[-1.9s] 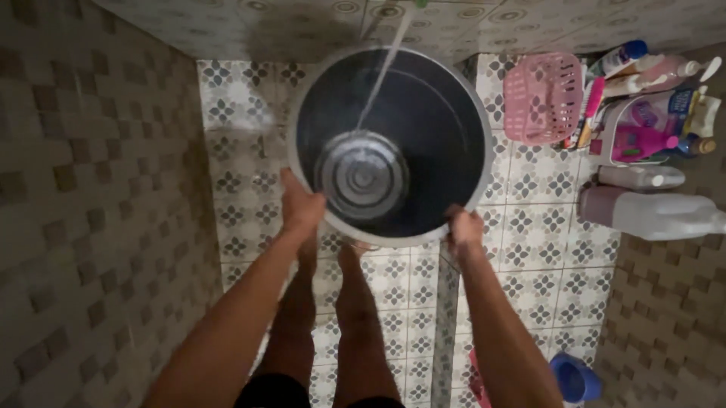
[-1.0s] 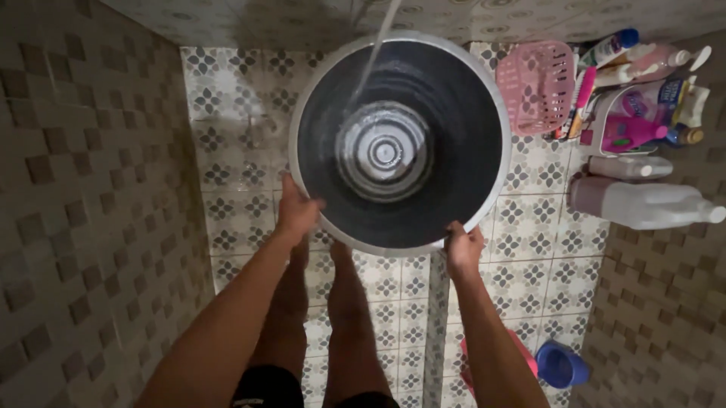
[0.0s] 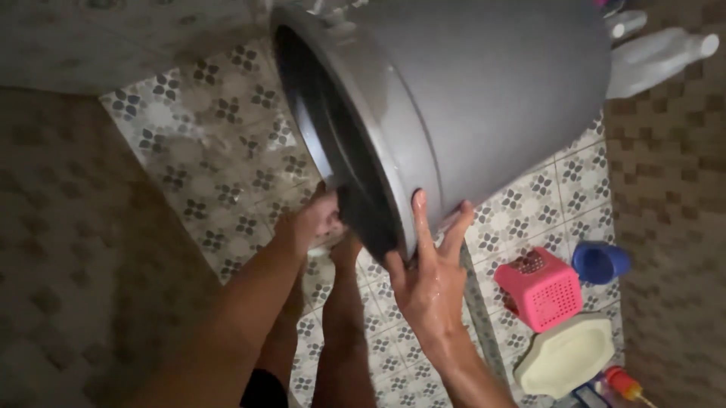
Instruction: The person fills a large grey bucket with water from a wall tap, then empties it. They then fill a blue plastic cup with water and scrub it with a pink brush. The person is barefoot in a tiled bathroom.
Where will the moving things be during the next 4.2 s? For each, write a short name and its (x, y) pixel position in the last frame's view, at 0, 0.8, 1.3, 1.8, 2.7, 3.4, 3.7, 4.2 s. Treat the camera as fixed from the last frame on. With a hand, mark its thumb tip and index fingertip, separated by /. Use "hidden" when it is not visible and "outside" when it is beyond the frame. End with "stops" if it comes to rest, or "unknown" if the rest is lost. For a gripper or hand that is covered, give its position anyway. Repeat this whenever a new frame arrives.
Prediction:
large grey bucket: (437, 108) (410, 77) (452, 63) (592, 11) (670, 70) (580, 269) (561, 275) (557, 223)
left hand: (346, 192)/(340, 190) (335, 142)/(342, 153) (420, 155)/(432, 162) (485, 255)/(467, 235) (476, 383)/(468, 325) (566, 372)/(571, 332) (584, 315)/(577, 285) (587, 212)/(582, 192)
right hand: (390, 243)/(422, 198) (434, 222)/(445, 181) (568, 330)/(607, 272) outside outside outside outside (633, 349)/(629, 339)

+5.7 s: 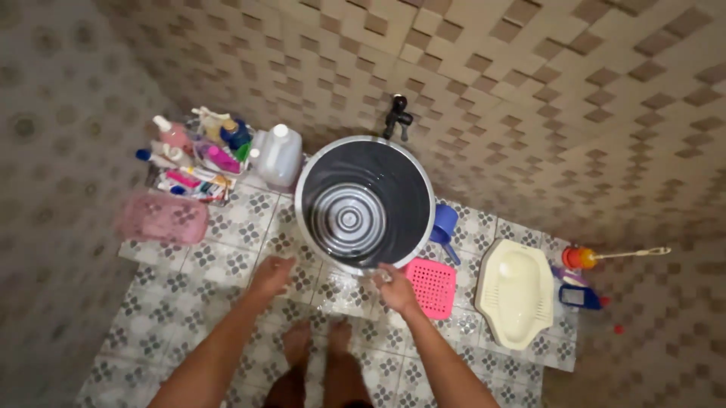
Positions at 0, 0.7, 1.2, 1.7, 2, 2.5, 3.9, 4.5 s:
left hand: (291, 259)/(286, 259) outside outside (25, 377)/(45, 375) (8, 396)/(27, 399) outside outside outside
right hand: (373, 276)/(377, 267) (216, 346)/(218, 332) (56, 399)/(64, 388) (10, 381)/(21, 386) (15, 396)/(34, 393) outside outside outside

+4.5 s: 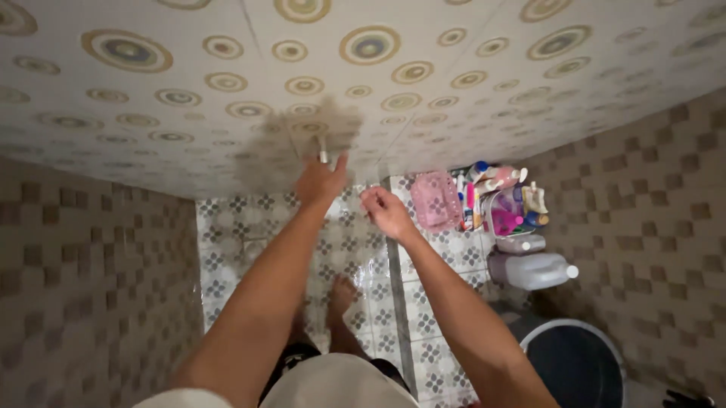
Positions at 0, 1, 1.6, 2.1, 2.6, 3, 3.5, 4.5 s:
left hand: (344, 158)/(323, 170) (482, 353)/(480, 319) outside outside outside outside outside outside
right hand: (365, 198)/(362, 198) outside outside outside outside outside outside outside

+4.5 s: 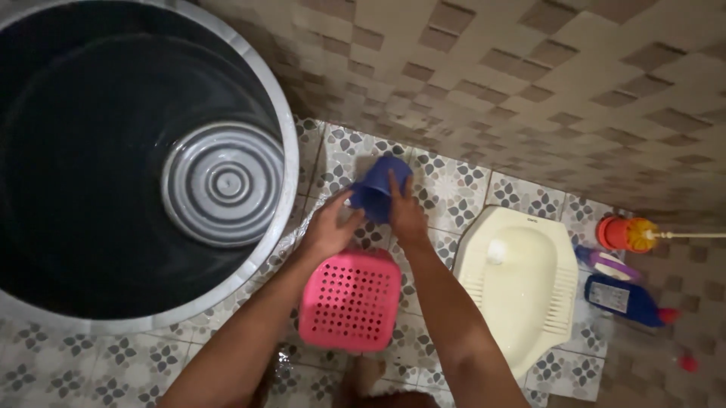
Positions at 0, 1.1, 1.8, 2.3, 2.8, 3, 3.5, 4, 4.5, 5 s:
blue plastic cup with handle: (381, 188) (348, 237) hidden hidden hidden hidden outside outside outside outside
right hand: (397, 206)/(390, 173) outside/(467, 329) unknown

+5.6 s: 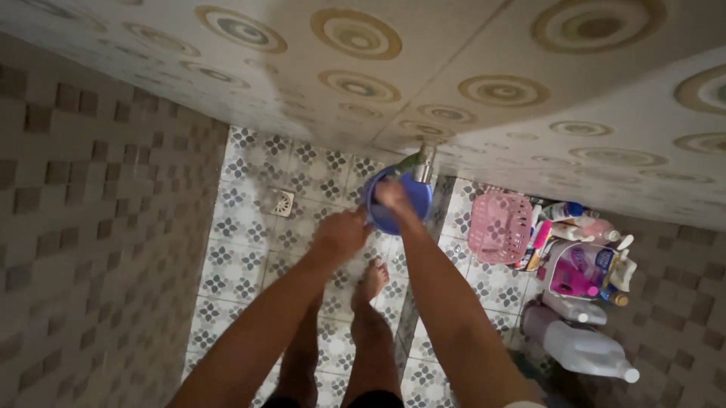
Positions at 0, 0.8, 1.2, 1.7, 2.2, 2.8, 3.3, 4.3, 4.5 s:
blue plastic cup with handle: (398, 201) (378, 195) (370, 200) (363, 206) (322, 199) (423, 275) (568, 314) (585, 279) (566, 249)
left hand: (372, 229)/(363, 220) (352, 221)/(339, 216) (344, 228)/(335, 225) (335, 232)/(323, 231) (315, 225)/(307, 214) (383, 286)/(371, 277) (534, 350)/(502, 316) (564, 307)/(534, 287) (544, 270)/(520, 254)
right hand: (378, 192)/(380, 196) (404, 188)/(410, 183) (402, 167)/(417, 175) (442, 159)/(418, 178) (451, 242)/(403, 239) (535, 327)/(490, 310) (632, 371)/(590, 355) (575, 290)/(570, 287) (559, 269)/(558, 268)

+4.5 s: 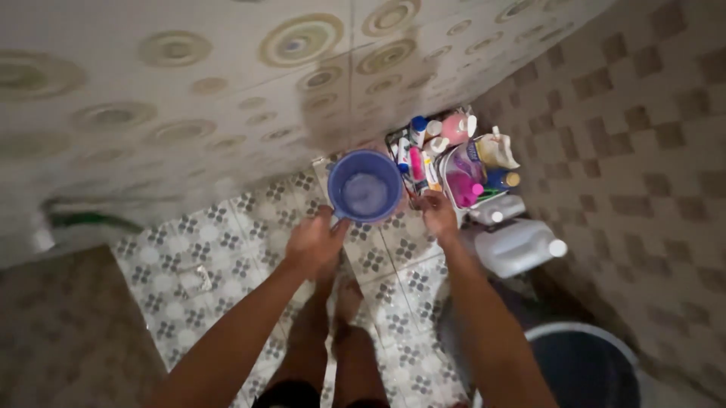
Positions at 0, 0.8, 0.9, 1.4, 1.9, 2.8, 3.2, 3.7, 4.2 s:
blue plastic cup with handle: (365, 187) (376, 174) (377, 172) (382, 180) (382, 181) (396, 168) (395, 170) (420, 182) (382, 229)
pink scrub brush: (416, 164) (416, 167) (422, 171) (457, 158) (464, 147) (460, 142) (459, 153) (512, 178) (520, 253)
left hand: (349, 222)/(331, 219) (357, 195)/(345, 192) (360, 195)/(347, 192) (362, 202)/(350, 200) (362, 201)/(350, 199) (376, 190)/(364, 190) (373, 191)/(363, 190) (393, 213)/(379, 200) (334, 267)/(324, 247)
right hand: (418, 197)/(423, 194) (408, 175)/(422, 163) (414, 172)/(424, 164) (465, 146)/(455, 150) (459, 116)/(467, 140) (468, 115)/(463, 134) (483, 130)/(461, 142) (528, 164)/(501, 165) (545, 225)/(511, 214)

